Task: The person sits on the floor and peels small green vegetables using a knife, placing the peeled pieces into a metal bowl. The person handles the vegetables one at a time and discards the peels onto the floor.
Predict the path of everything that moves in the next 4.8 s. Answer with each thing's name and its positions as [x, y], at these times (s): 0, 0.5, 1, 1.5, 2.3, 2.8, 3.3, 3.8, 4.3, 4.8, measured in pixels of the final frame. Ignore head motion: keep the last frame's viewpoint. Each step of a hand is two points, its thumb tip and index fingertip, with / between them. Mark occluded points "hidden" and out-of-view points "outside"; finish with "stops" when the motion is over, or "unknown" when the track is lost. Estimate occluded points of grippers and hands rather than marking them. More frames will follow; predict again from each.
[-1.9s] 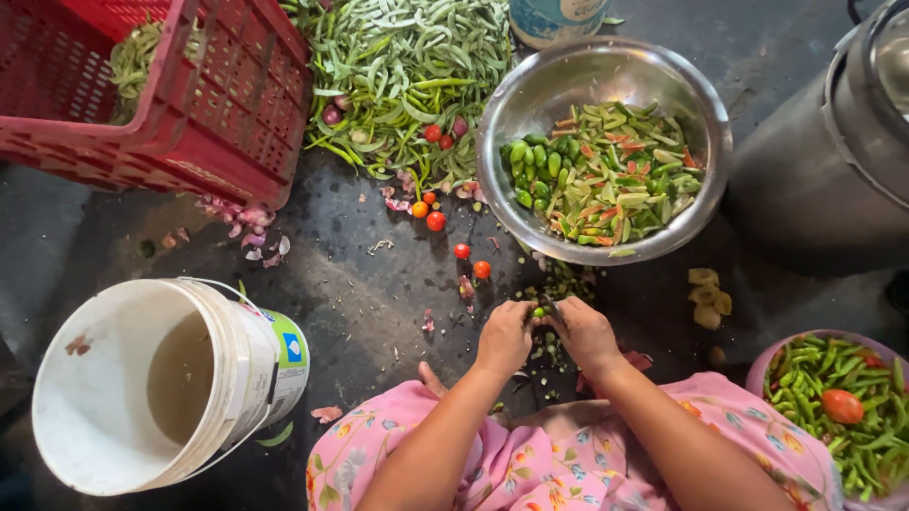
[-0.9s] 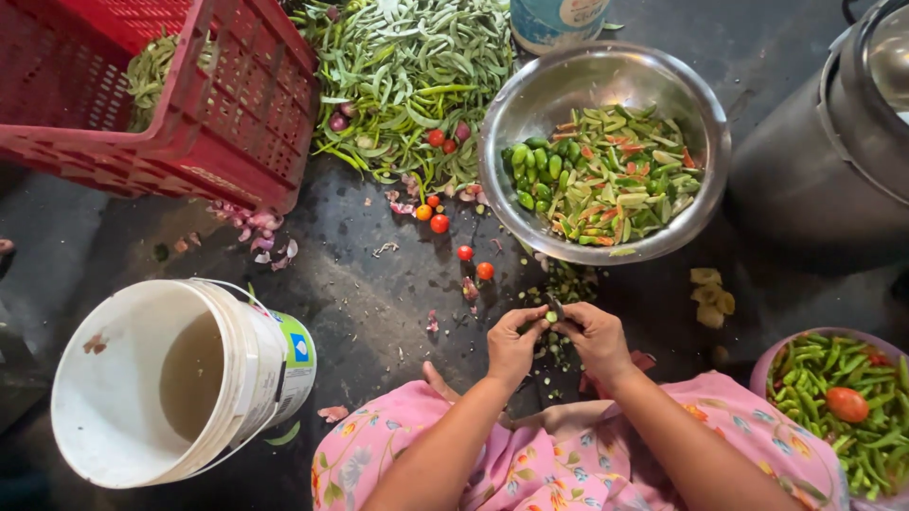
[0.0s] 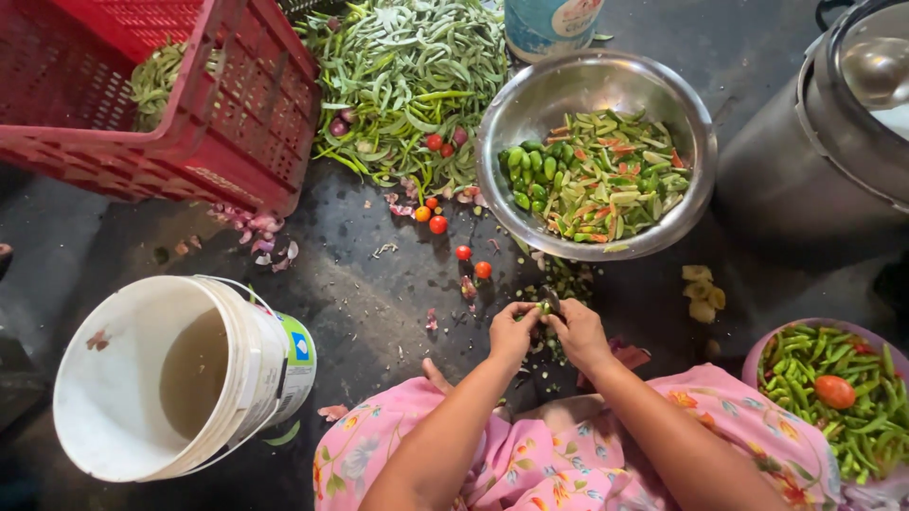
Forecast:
small green ivy gourd: [544, 308] [548, 318] [548, 314] [545, 315] [544, 316] [545, 316] [537, 314] [564, 328] [574, 321] [571, 320]
small green ivy gourd: hidden hidden hidden hidden hidden hidden hidden [536, 337] [543, 327] [547, 322]
left hand: [538, 310]/[537, 308] [545, 322]/[544, 307] [544, 322]/[542, 309] [541, 320]/[538, 308] [539, 323]/[538, 311] [538, 321]/[537, 312] [532, 316]/[533, 314] [533, 339]/[551, 329] [548, 333]/[540, 318] [543, 327]/[542, 309]
right hand: [547, 317]/[548, 308] [555, 329]/[555, 317] [554, 326]/[552, 312] [554, 324]/[548, 311] [548, 325]/[546, 310] [546, 324]/[545, 308] [547, 322]/[544, 302] [566, 326]/[563, 319] [556, 331]/[554, 324] [556, 329]/[553, 316]

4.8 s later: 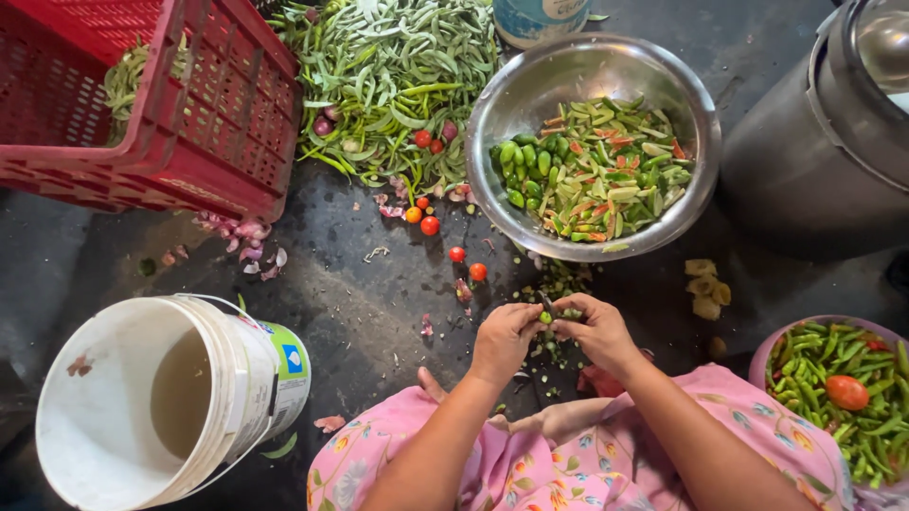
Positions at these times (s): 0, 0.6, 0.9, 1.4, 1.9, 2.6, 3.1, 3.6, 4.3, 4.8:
right hand: [555, 323]/[552, 309] [553, 315]/[547, 311] [546, 320]/[541, 317] [554, 324]/[555, 317] [554, 319]/[551, 308] [556, 318]/[552, 307] [558, 319]/[553, 310] [554, 320]/[551, 315] [554, 322]/[552, 312] [546, 307]/[543, 307]

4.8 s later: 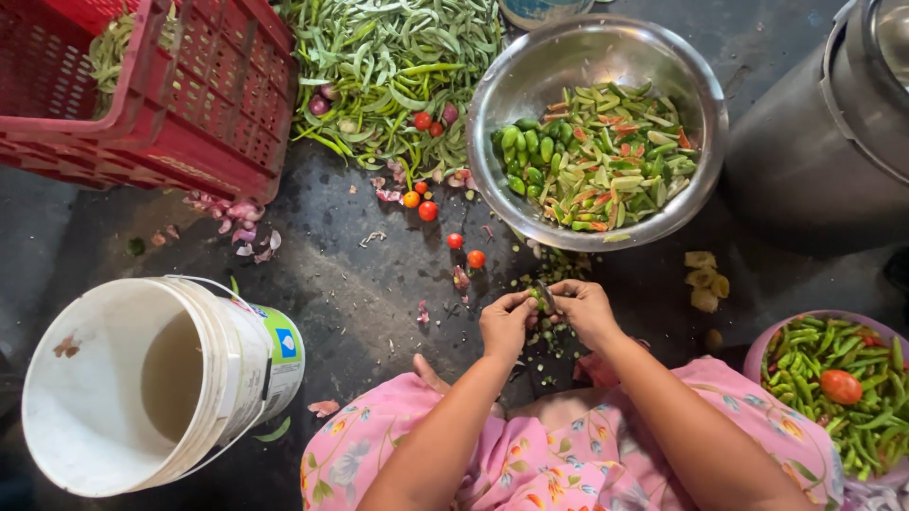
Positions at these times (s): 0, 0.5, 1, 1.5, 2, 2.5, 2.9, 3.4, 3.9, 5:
small green ivy gourd: [535, 295] [543, 298] [547, 303] [542, 296] [560, 317] [587, 301] [666, 194] hidden hidden hidden
left hand: [532, 299]/[532, 292] [535, 301]/[537, 295] [538, 303]/[539, 296] [536, 296]/[536, 291] [540, 304]/[540, 305] [549, 331]/[565, 311] [546, 314]/[544, 291] [542, 313]/[540, 291] [537, 309]/[534, 296] [542, 314]/[543, 302]
right hand: [547, 297]/[543, 296] [546, 308]/[546, 301] [552, 311]/[547, 300] [548, 298]/[544, 294] [550, 310]/[546, 303] [590, 290]/[594, 283] [665, 189]/[665, 172] [556, 315]/[554, 299] [554, 306]/[547, 299] [553, 315]/[550, 304]

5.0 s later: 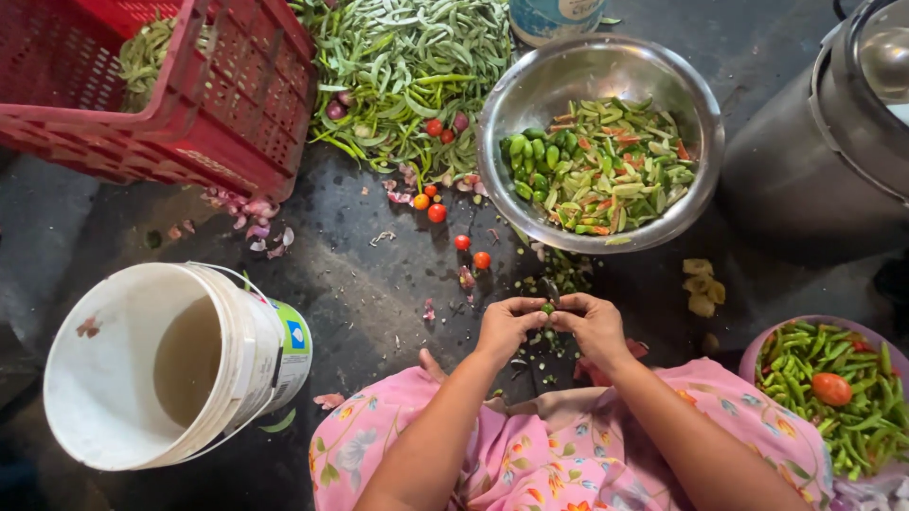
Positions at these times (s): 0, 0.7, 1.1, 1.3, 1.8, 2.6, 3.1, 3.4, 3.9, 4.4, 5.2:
small green ivy gourd: [548, 308] [545, 307] [542, 315] [544, 305] [547, 304] [561, 325] hidden hidden hidden hidden hidden
small green ivy gourd: hidden hidden hidden hidden hidden hidden [534, 320] [538, 310] [538, 303] [522, 302] [533, 299]
left hand: [544, 315]/[544, 304] [542, 311]/[537, 302] [535, 308]/[534, 304] [539, 310]/[537, 302] [541, 305]/[539, 297] [549, 328]/[545, 321] [526, 316]/[527, 302] [540, 320]/[534, 302] [537, 308]/[537, 293] [524, 307]/[527, 298] [531, 299]/[533, 291]
right hand: [554, 316]/[551, 306] [555, 312]/[549, 306] [548, 313]/[544, 309] [550, 312]/[547, 302] [554, 312]/[548, 298] [552, 309]/[549, 312] [544, 326]/[540, 321] [553, 316]/[551, 312] [555, 305]/[552, 298] [553, 318]/[555, 312] [544, 306]/[550, 300]

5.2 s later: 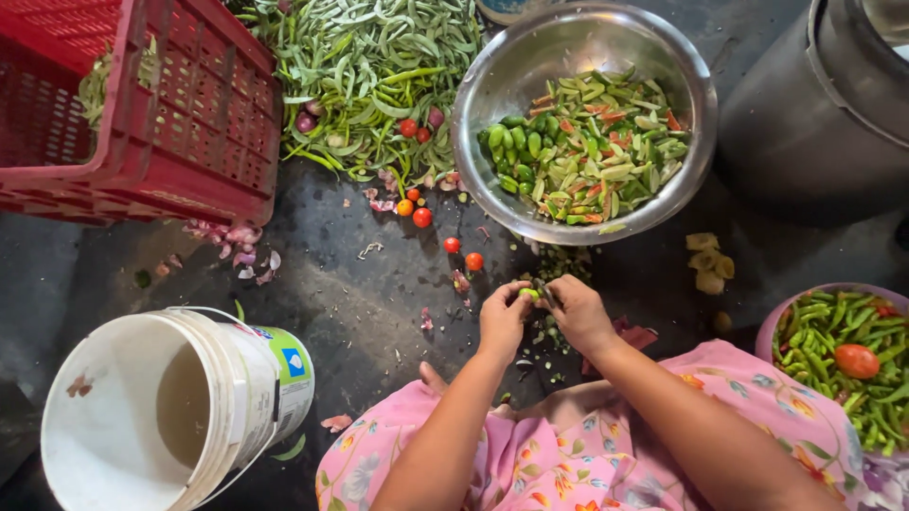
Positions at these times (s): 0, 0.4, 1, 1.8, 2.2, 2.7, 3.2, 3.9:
small green ivy gourd: [530, 294] [538, 299] [543, 298] [536, 302] [541, 301] [545, 310] [544, 305] [538, 300]
left hand: [528, 294]/[530, 285] [539, 308]/[532, 290] [537, 306]/[536, 291] [534, 305]/[532, 295] [536, 307]/[534, 302] [538, 316]/[534, 294] [542, 313]/[540, 299] [535, 306]/[534, 296]
right hand: [540, 301]/[547, 294] [555, 305]/[552, 290] [557, 303]/[549, 291] [549, 301]/[543, 298] [549, 310]/[544, 304] [555, 316]/[550, 303] [551, 314]/[548, 301] [547, 308]/[541, 300]

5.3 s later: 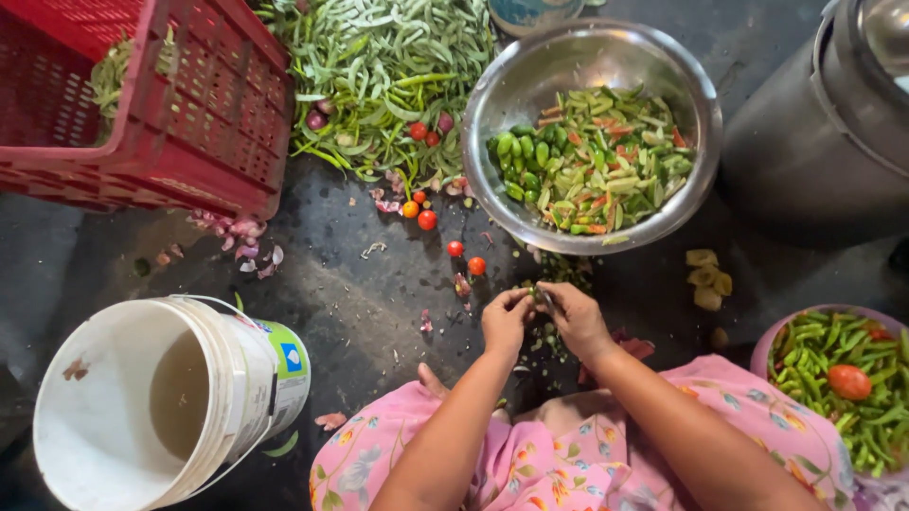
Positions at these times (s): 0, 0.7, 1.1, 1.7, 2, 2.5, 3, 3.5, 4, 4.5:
small dark knife: [541, 295] hidden hidden hidden hidden hidden hidden hidden hidden [561, 308]
small green ivy gourd: [533, 294] [624, 201] hidden hidden hidden hidden hidden hidden hidden hidden
handful of green ivy gourds: hidden hidden [548, 127] [531, 136] [591, 125] [650, 306] [686, 321] [601, 409] [534, 423] [557, 341]
left hand: [529, 298]/[531, 292] [503, 285]/[485, 255] [490, 263]/[466, 237] [491, 255]/[468, 232] [472, 255]/[461, 231] outside outside [539, 376]/[578, 378] [510, 372]/[540, 374] [552, 339]/[550, 318]
right hand: [548, 304]/[541, 283] [627, 218]/[624, 192] [555, 145]/[550, 113] [545, 153]/[533, 136] [568, 148]/[570, 128] [630, 321]/[635, 299] [662, 336]/[670, 306] [596, 432]/[587, 392] [552, 446]/[538, 404] [563, 352]/[563, 324]

